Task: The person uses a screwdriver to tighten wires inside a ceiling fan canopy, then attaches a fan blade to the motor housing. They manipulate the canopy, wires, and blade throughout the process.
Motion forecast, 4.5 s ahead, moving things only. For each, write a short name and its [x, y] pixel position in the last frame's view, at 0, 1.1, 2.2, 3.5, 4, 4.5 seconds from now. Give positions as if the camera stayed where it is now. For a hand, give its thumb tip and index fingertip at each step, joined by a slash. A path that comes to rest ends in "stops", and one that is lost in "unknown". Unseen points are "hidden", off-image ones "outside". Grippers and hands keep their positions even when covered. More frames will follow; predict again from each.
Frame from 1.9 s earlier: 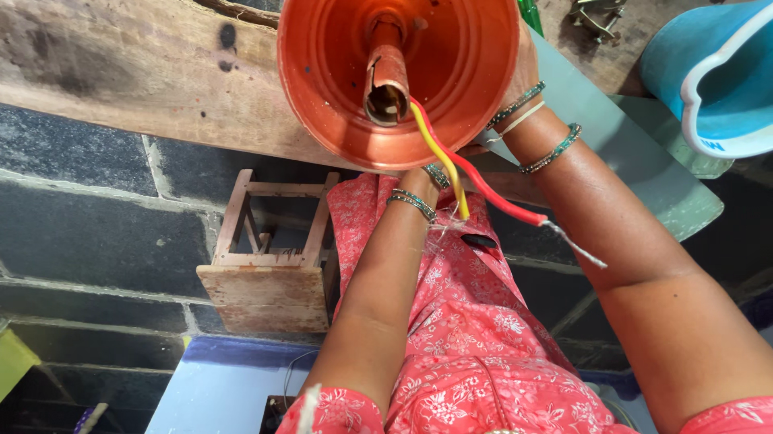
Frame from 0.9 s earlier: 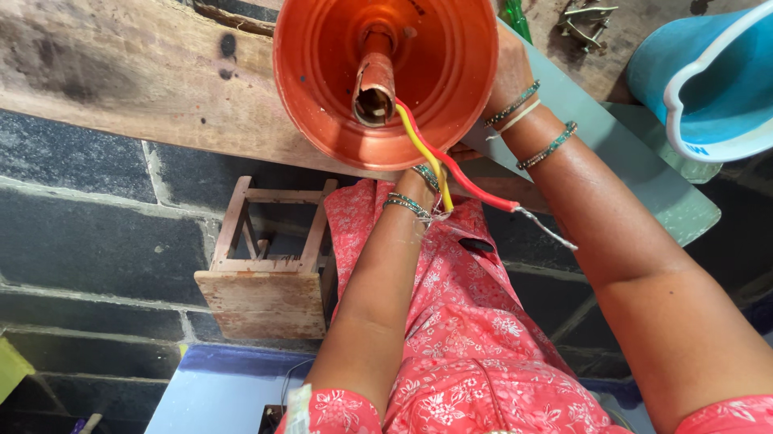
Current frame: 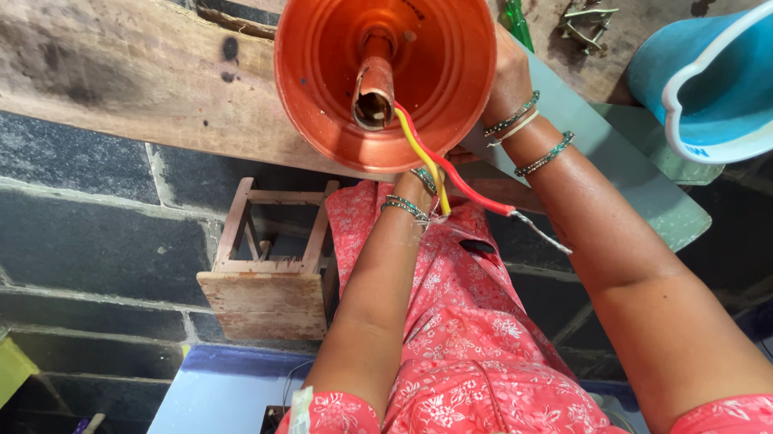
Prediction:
grey-green fan blade with metal bracket: [592, 139] [583, 139] [576, 133] [575, 134] [578, 126] [541, 117]
left hand: [455, 75]/[464, 78] [450, 71]/[460, 76] [451, 69]/[462, 75] [448, 73]/[458, 80] [446, 89]/[456, 101] [487, 122]/[492, 122]
right hand: [455, 51]/[457, 30] [453, 51]/[454, 26] [454, 50]/[457, 30] [456, 56]/[463, 45] [491, 100]/[513, 46] [540, 129]/[537, 69]

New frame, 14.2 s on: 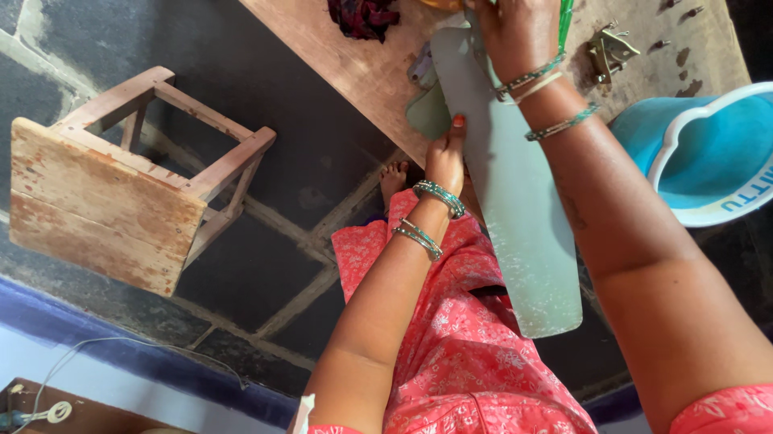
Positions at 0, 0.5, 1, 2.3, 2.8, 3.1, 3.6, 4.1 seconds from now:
grey-green fan blade with metal bracket: [507, 181] [509, 180] [508, 180] [507, 180] [508, 183] [501, 179] [496, 170] [482, 203]
orange ceiling fan motor with canopy and wires: [442, 4] [442, 4] [442, 4] [442, 4] [442, 4] [442, 4] [442, 4] [741, 166]
left hand: [459, 113]/[470, 131] [458, 114]/[469, 136] [454, 111]/[465, 120] [459, 106]/[470, 128] [458, 109]/[468, 140] [451, 114]/[466, 138] [436, 144]/[443, 143] [446, 240]/[452, 231]

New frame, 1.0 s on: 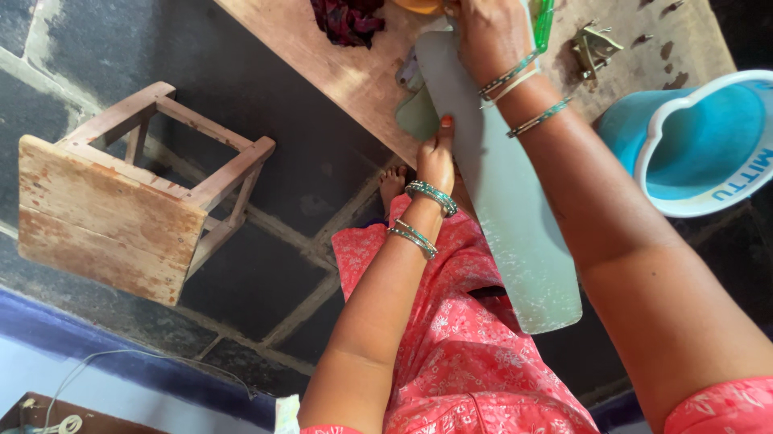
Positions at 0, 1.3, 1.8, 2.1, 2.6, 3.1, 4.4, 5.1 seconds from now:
grey-green fan blade with metal bracket: [501, 181] [500, 181] [501, 184] [494, 180] [491, 173] [479, 205] outside outside
orange ceiling fan motor with canopy and wires: [420, 6] [420, 6] [420, 6] [420, 6] [420, 6] [669, 141] outside outside
left hand: [445, 117]/[457, 126] [449, 112]/[463, 133] [449, 115]/[461, 145] [443, 120]/[459, 143] [431, 150]/[439, 150] [445, 244]/[452, 236] [47, 11]/outside outside
right hand: [463, 6]/outside outside outside [458, 8]/[473, 7] [535, 220]/[536, 204] [496, 297]/[508, 280] [355, 231]/[346, 218] [414, 103]/[423, 79]

